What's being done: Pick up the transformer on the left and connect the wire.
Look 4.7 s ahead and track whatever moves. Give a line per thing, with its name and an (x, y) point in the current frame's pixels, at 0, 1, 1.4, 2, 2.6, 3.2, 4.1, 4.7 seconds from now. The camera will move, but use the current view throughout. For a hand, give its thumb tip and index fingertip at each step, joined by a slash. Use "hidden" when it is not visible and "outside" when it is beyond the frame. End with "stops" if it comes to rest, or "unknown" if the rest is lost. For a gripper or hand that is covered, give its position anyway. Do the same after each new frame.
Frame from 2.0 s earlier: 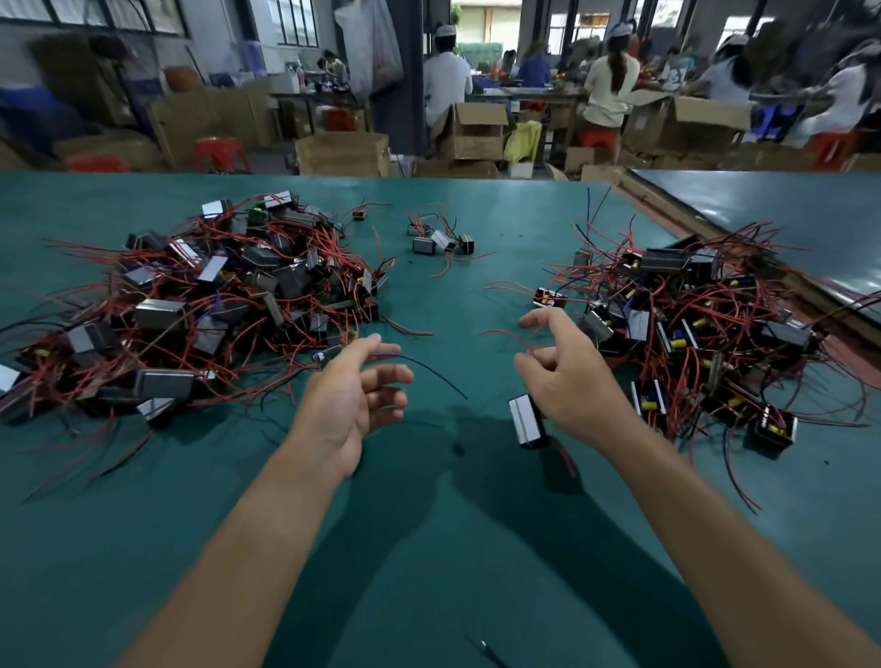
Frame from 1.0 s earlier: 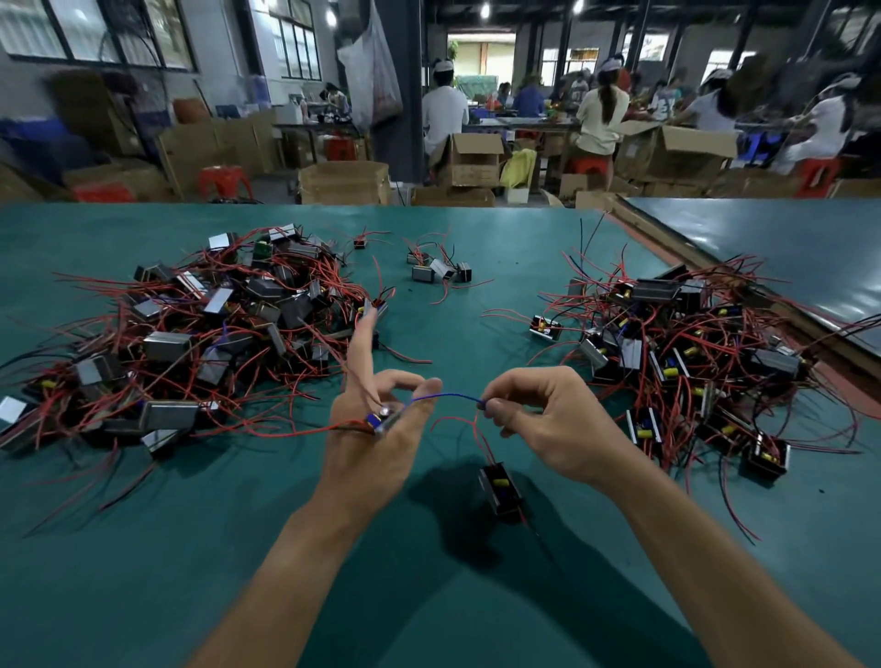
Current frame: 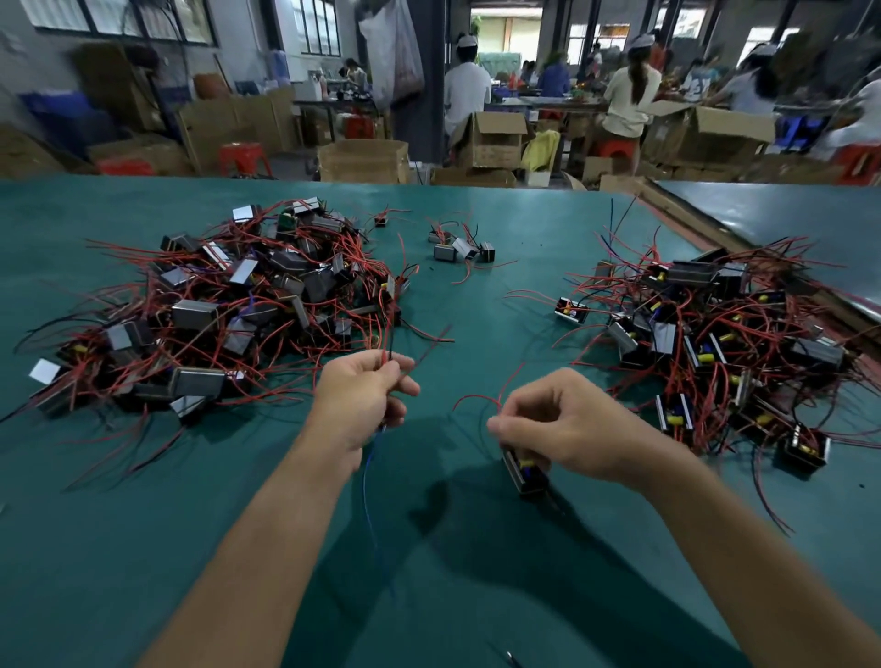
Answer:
black transformer with yellow core and red leads: (524, 471) (566, 440) (559, 454) (545, 449) (538, 447) (544, 452) (538, 454) (527, 449)
left hand: (393, 365)/(412, 369) (419, 442)/(452, 359) (404, 442)/(421, 396) (422, 449)/(476, 439) (457, 471)/(487, 442) (479, 454)/(474, 459) (418, 424)/(483, 375) (479, 408)/(505, 410)
right hand: (483, 426)/(511, 454) (566, 385)/(572, 395) (553, 448)/(567, 439) (549, 467)/(545, 463) (530, 419)/(530, 425) (530, 413)/(526, 420) (520, 449)/(511, 443) (521, 424)/(522, 431)

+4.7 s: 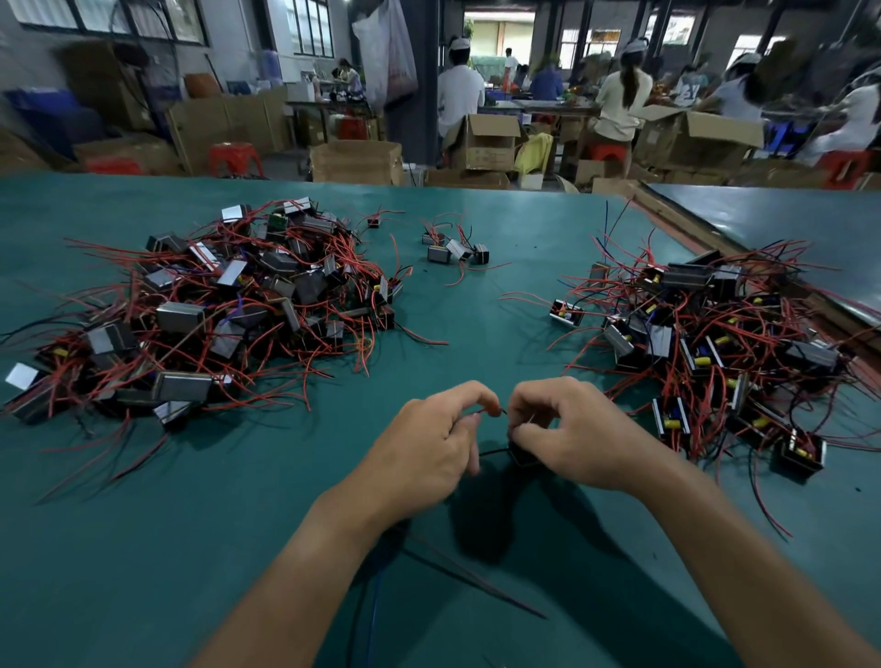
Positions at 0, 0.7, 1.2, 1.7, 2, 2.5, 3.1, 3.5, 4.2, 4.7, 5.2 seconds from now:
black transformer with yellow core and red leads: (523, 453) (525, 444) (523, 446) (524, 447) (525, 459) (521, 463) (520, 459) (517, 474) (525, 483) (529, 496) (528, 490)
left hand: (475, 412)/(501, 414) (491, 413)/(489, 430) (492, 406)/(501, 412) (489, 405)/(497, 410) (491, 409)/(494, 415) (489, 409)/(492, 417) (500, 431)/(490, 424) (508, 431)/(500, 435) (497, 437)/(500, 442) (514, 453)/(505, 446) (512, 447)/(506, 445)
right hand: (517, 428)/(519, 435) (506, 413)/(513, 424) (500, 415)/(504, 423) (503, 410)/(502, 430) (504, 419)/(505, 435) (501, 416)/(504, 429) (488, 411)/(500, 430) (499, 409)/(507, 429) (504, 420)/(515, 435) (507, 430)/(521, 442) (507, 429)/(518, 449)

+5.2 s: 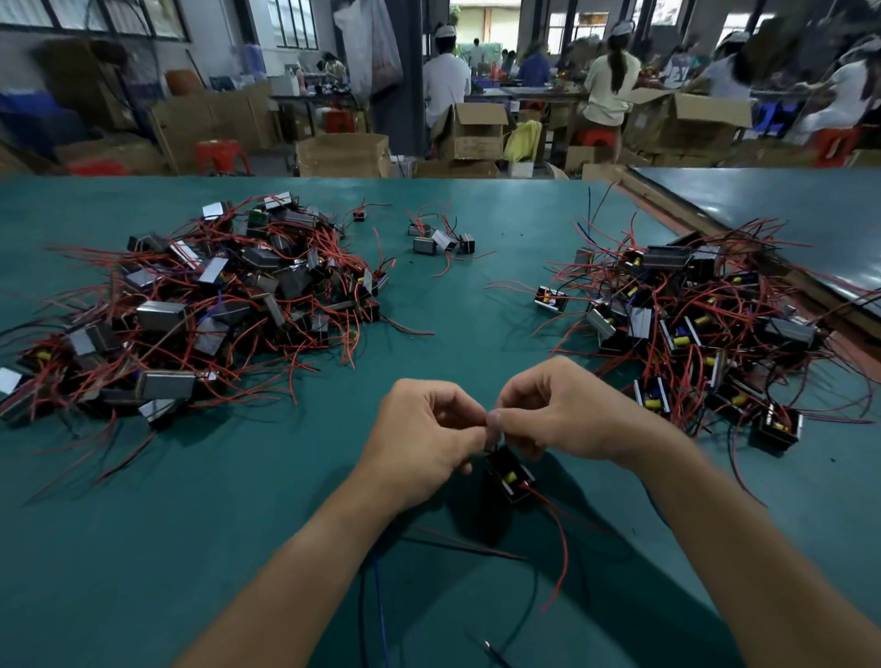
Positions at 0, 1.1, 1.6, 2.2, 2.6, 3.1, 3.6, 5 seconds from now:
black transformer with yellow core and red leads: (511, 475) (502, 467) (491, 474) (483, 475) (483, 477) (472, 485) (467, 498) (470, 473)
left hand: (494, 434)/(487, 432) (483, 410)/(489, 423) (485, 423)/(489, 430) (487, 424)/(492, 433) (483, 429)/(488, 439) (485, 434)/(487, 444) (488, 442)/(492, 453) (470, 415)/(479, 426)
right hand: (488, 416)/(499, 436) (490, 405)/(495, 416) (489, 418)/(484, 416) (494, 424)/(500, 436) (495, 430)/(501, 433) (484, 421)/(492, 430) (495, 438)/(507, 455) (476, 403)/(489, 412)

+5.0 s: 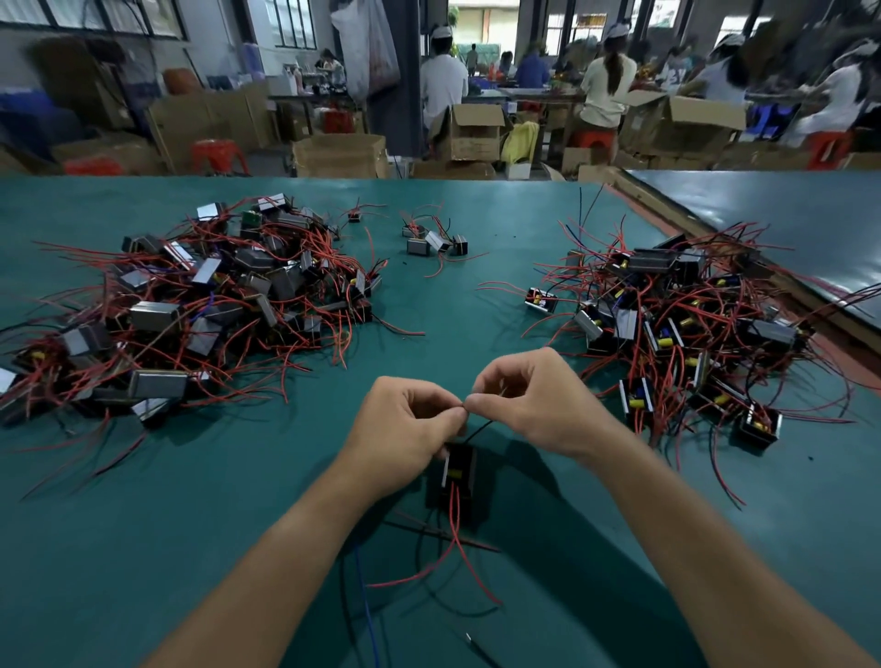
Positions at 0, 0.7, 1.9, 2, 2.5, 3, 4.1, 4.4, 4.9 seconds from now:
black transformer with yellow core and red leads: (457, 468) (451, 477) (447, 467) (461, 459) (472, 482) (478, 503) stops
left hand: (458, 412)/(466, 423) (470, 423)/(473, 431) (446, 397)/(451, 412) (450, 398)/(455, 411) (462, 422)/(469, 437) (458, 448)/(454, 437) (444, 414)/(451, 423) (471, 425)/(468, 435) (472, 431)/(464, 435)
right hand: (464, 400)/(476, 409) (471, 432)/(483, 440) (484, 412)/(488, 413) (484, 394)/(494, 397) (480, 401)/(492, 405) (477, 424)/(487, 421) (475, 419)/(483, 420) (472, 421)/(478, 418) (467, 416)/(474, 420)

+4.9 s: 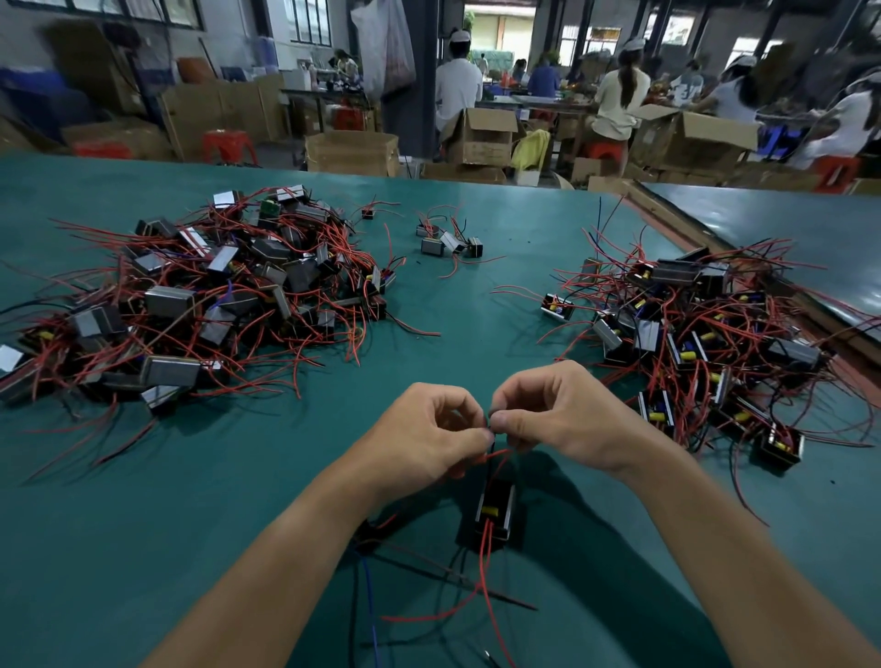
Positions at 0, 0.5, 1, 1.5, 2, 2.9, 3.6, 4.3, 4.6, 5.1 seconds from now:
black transformer with yellow core and red leads: (494, 508) (494, 505) (496, 506) (496, 508) (496, 504) (498, 503) (487, 520) (484, 489) (475, 497) (474, 499)
small circuit module with blue, red and black wires: (366, 537) (359, 535) (362, 540) (360, 549) (358, 551) (359, 545) (351, 552) (370, 533) (358, 541) (369, 532)
left hand: (491, 435)/(485, 439) (495, 439)/(485, 443) (503, 437)/(496, 438) (505, 437)/(503, 444) (505, 445)/(503, 449) (499, 431)/(494, 440) (503, 446)/(497, 459) (495, 428)/(491, 435) (498, 429)/(501, 437) (498, 437)/(499, 443)
right hand: (487, 420)/(495, 424) (488, 417)/(496, 422) (488, 420)/(498, 429) (489, 420)/(513, 438) (502, 430)/(498, 430) (505, 426)/(503, 426) (496, 432)/(502, 433) (496, 407)/(498, 413) (496, 417)/(498, 417) (503, 429)/(512, 436)

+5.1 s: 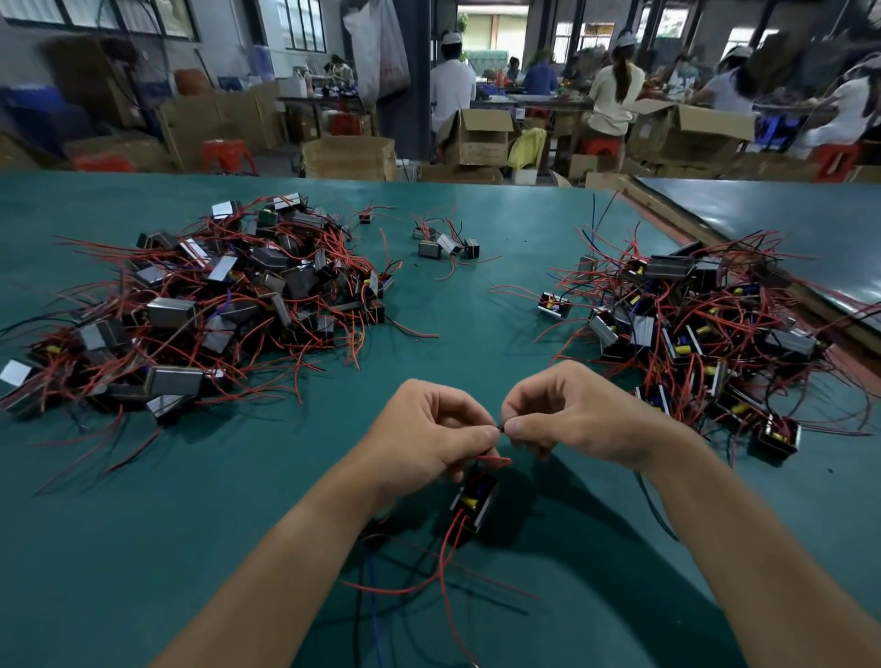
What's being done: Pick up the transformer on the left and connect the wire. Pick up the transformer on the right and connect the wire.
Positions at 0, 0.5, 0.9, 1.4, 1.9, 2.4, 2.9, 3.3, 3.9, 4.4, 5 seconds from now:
black transformer with yellow core and red leads: (474, 499) (498, 430) hidden hidden hidden hidden hidden hidden hidden hidden hidden
small circuit module with blue, red and black wires: (372, 533) (415, 477) hidden hidden hidden hidden hidden hidden hidden hidden hidden
black transformer with yellow core and red leads: hidden hidden hidden hidden hidden hidden (368, 303) (471, 395) (529, 376) (510, 454) (541, 488)
black transformer with yellow core and red leads: hidden hidden hidden hidden hidden hidden hidden (447, 403) (442, 411) (454, 447) (454, 447)
small black module with thin wires: hidden hidden hidden hidden hidden hidden hidden hidden (455, 370) (456, 372) (463, 386)
left hand: (496, 437)/(496, 443) (465, 384)/(466, 387) (368, 399)/(393, 376) (376, 405)/(403, 385) (343, 321)/(293, 268) (258, 283)/(250, 306) (323, 271)/(355, 297) (437, 353)/(444, 353) (446, 427)/(449, 368) (415, 338)/(409, 337) (416, 338)/(433, 338)
right hand: (500, 429)/(510, 436) (523, 369)/(531, 374) (669, 304)/(692, 288) (631, 332)/(634, 286) (540, 410)/(521, 416) (528, 416)/(503, 427) (519, 419)/(481, 388) (483, 410)/(481, 389) (505, 386)/(516, 362) (530, 492)/(503, 447) (492, 448)/(499, 449)

